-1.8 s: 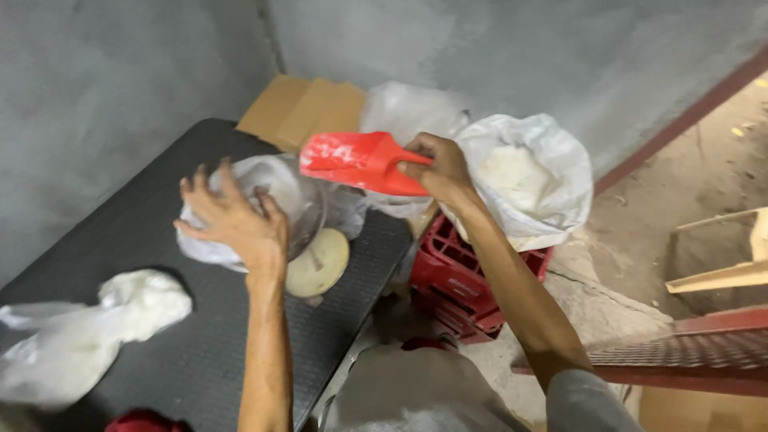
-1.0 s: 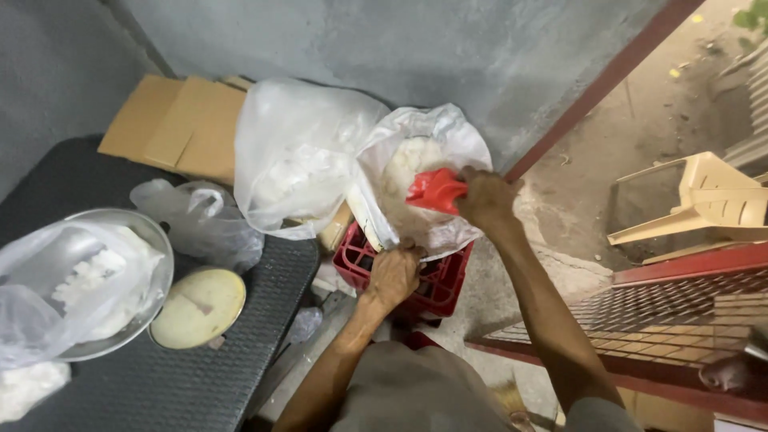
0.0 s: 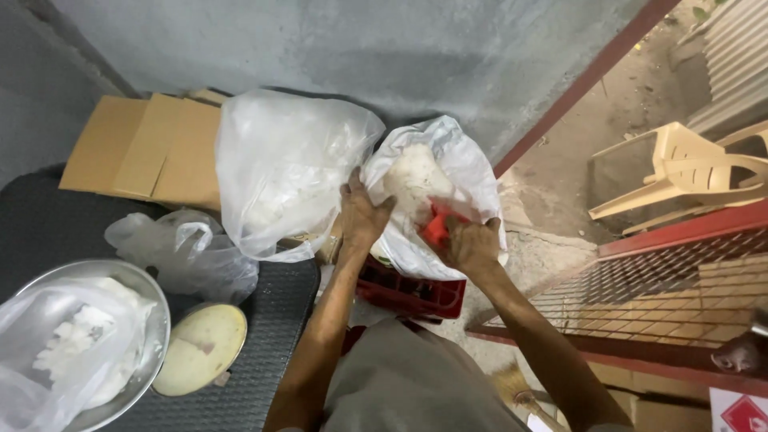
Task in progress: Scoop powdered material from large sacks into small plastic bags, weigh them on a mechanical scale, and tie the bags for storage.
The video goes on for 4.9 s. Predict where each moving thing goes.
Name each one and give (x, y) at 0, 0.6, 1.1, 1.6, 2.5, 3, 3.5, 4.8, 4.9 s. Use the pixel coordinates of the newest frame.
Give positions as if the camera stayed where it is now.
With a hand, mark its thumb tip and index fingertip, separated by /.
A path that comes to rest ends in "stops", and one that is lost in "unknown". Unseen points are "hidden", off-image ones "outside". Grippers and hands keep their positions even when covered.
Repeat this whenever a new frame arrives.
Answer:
red plastic scoop: (437, 223) (426, 212) (412, 205) (396, 193) (411, 222) (393, 201) (428, 223) (416, 187) (421, 190)
left hand: (393, 201)/(357, 169) (377, 195)/(371, 180) (384, 204)/(382, 188) (380, 198)/(370, 183) (380, 200)/(375, 184) (377, 200)/(371, 184) (379, 199)/(375, 186) (403, 164)/(383, 144) (389, 156)/(379, 143)
right hand: (441, 243)/(454, 229) (431, 224)/(438, 208) (419, 214)/(430, 197) (399, 200)/(408, 181) (419, 225)/(424, 215) (400, 207)/(405, 193) (435, 233)/(442, 219) (421, 195)/(432, 186) (429, 202)/(440, 191)

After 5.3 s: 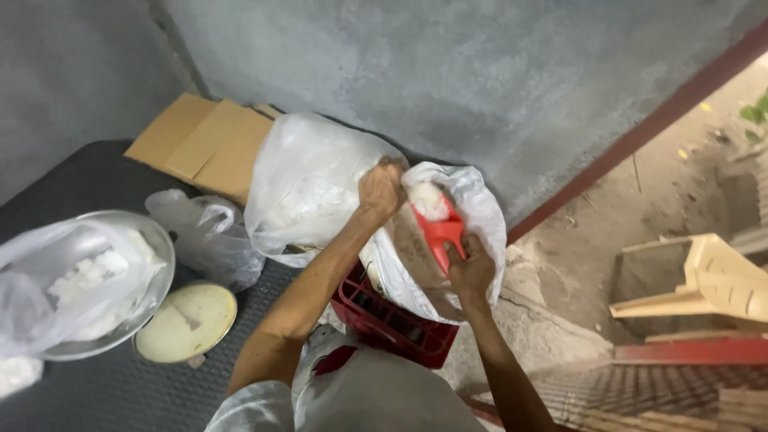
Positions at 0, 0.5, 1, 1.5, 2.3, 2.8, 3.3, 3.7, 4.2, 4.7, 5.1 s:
red plastic scoop: (440, 229) (432, 221) (442, 213) (226, 247) (64, 260) (22, 287) outside (41, 263) (80, 240) (268, 201) (451, 221)
small clear plastic bag of powder: (74, 286) (74, 286) (74, 286) (49, 285) (77, 271) (81, 273) (72, 275) (71, 272) (62, 270) (40, 275) (40, 275)
white woven sack of powder: (440, 240) (428, 228) (418, 243) (413, 225) stops
left hand: (397, 184)/(402, 168) (355, 191)/(361, 173) (342, 202)/(343, 188) outside outside/(14, 263) outside/(16, 257) outside/(4, 263) outside/(10, 262) outside (27, 257)/outside (323, 220)/(311, 197)
right hand: (445, 243)/(456, 245) (439, 235)/(452, 234) (452, 229)/(472, 227) (251, 255)/(257, 247) (74, 231)/(60, 239) (26, 277)/(7, 270) outside/(7, 259) (48, 247)/(66, 248) (116, 242)/(106, 223) (298, 209)/(311, 194) (448, 247)/(467, 231)

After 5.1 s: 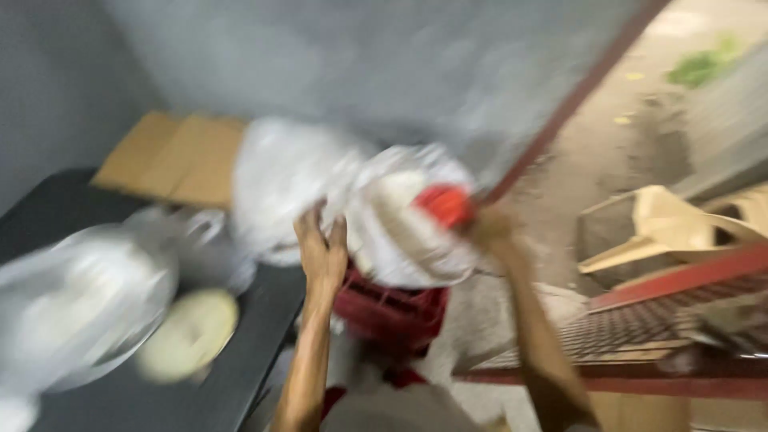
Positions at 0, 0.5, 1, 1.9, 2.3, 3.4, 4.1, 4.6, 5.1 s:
red plastic scoop: (445, 205) (417, 237) (417, 220) (401, 234) (389, 252) (402, 237) (425, 237) (438, 215) (366, 233)
white woven sack of powder: (414, 216) (411, 228) (425, 244) (422, 245) (425, 242) (428, 242) (422, 239) (419, 226) (415, 238)
left hand: (340, 217)/(322, 199) (383, 219)/(340, 192) (378, 218)/(366, 202) (374, 219)/(361, 203) (373, 220)/(362, 202) (380, 224)/(371, 207) (372, 220)/(376, 197) (382, 242)/(355, 230) (302, 283)/(287, 263)
right hand: (446, 229)/(460, 212) (414, 253)/(425, 232) (428, 227)/(424, 218) (413, 243)/(418, 236) (405, 260)/(396, 245) (402, 243)/(413, 239) (433, 251)/(449, 245) (448, 235)/(465, 224) (390, 248)/(398, 233)

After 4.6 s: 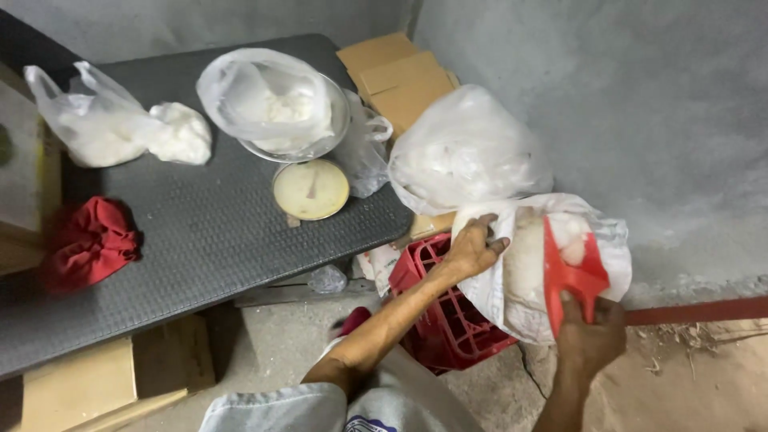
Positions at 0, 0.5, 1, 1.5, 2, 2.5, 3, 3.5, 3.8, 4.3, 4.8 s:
red plastic scoop: (572, 270) (512, 220) (331, 118) (284, 74) (259, 59) (279, 57) (266, 62) (399, 120) (589, 256) (548, 282) (541, 303)
small clear plastic bag of powder: (269, 102) (269, 102) (269, 102) (270, 89) (275, 88) (277, 90) (259, 83) (268, 111) stops
white woven sack of powder: (540, 266) (535, 267) (518, 243) (518, 243) (518, 243) (518, 243) (518, 243) (518, 243) (518, 243) (546, 276) (548, 290)
left hand: (505, 244)/(492, 217) (427, 210)/(430, 188) (211, 71)/(167, 51) (229, 54)/(246, 48) (234, 50)/(249, 37) (231, 53)/(249, 42) (210, 27)/(226, 13) (209, 14)/outside (421, 143)/(431, 131) (507, 272)/(486, 226) (521, 248)/(515, 216)
right hand: (565, 294)/(590, 300) (520, 248)/(538, 244) (346, 138)/(363, 131) (310, 67)/(295, 56) (270, 48)/(265, 49) (290, 38)/(289, 43) (293, 68)/(282, 53) (415, 151)/(429, 153) (590, 293)/(611, 299) (567, 287)/(573, 282) (553, 275)/(559, 272)

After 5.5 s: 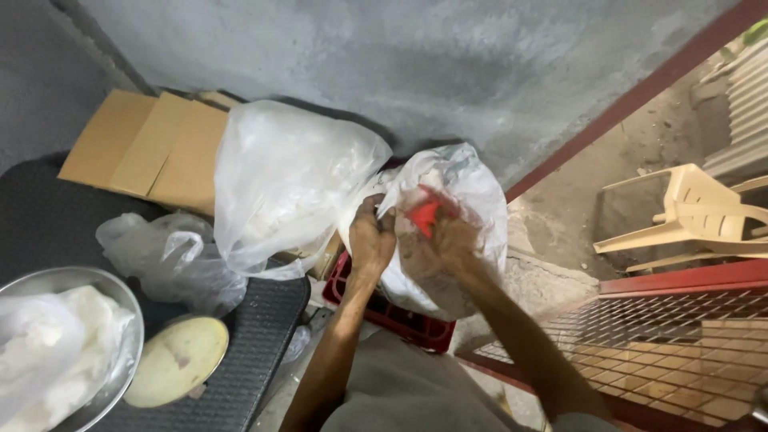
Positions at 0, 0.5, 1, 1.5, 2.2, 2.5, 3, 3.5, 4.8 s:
red plastic scoop: (424, 214) (407, 209) (411, 206) (422, 219) (437, 204) (440, 190) (397, 207) (162, 281) (20, 296)
small clear plastic bag of powder: (54, 352) (54, 352) (54, 352) (54, 352) (54, 352) (54, 352) (54, 352) outside outside
white woven sack of powder: (436, 228) (435, 231) (438, 232) (435, 227) (426, 219) (417, 222) (389, 282) (347, 270) (347, 270)
left hand: (390, 210)/(382, 196) (389, 214)/(381, 200) (392, 207)/(376, 198) (389, 193)/(377, 172) (367, 197)/(349, 178) (357, 230)/(355, 217) (282, 301)/(252, 274) outside outside
right hand: (427, 226)/(434, 216) (412, 221)/(421, 208) (414, 212)/(425, 200) (432, 237)/(445, 230) (451, 233)/(466, 226) (456, 229)/(470, 221) (410, 260)/(426, 250) (116, 352)/(130, 326) outside

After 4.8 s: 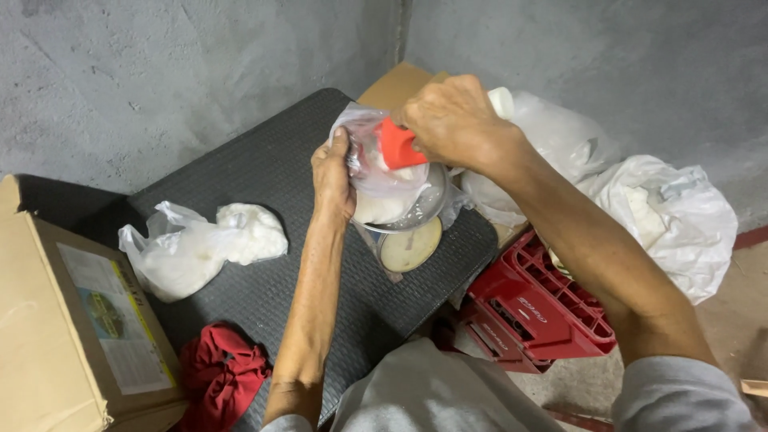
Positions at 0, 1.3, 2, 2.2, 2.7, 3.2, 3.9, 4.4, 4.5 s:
red plastic scoop: (400, 144) (491, 156) (685, 242) (641, 240) stops
small clear plastic bag of powder: (380, 170) (388, 192) (388, 192) (388, 192) (388, 192) (388, 192) (373, 161) (370, 138) (372, 131)
white woven sack of powder: (654, 226) (654, 226) (684, 245) (651, 242) (660, 252) (638, 236) stops
left hand: (339, 128)/(358, 136) (372, 142)/(331, 114) (702, 241)/(699, 233) (663, 239)/(663, 234) outside (594, 259)/(598, 236) (361, 156)/(316, 141) (336, 122)/(348, 121) (338, 121)/(349, 115)
right hand: (427, 128)/(425, 125) (536, 177)/(554, 166) (737, 248)/(746, 237) (720, 231)/(724, 212) outside/(730, 222) (641, 236)/(625, 225) (398, 146)/(417, 121) (399, 102)/(393, 106) (398, 89)/(391, 93)

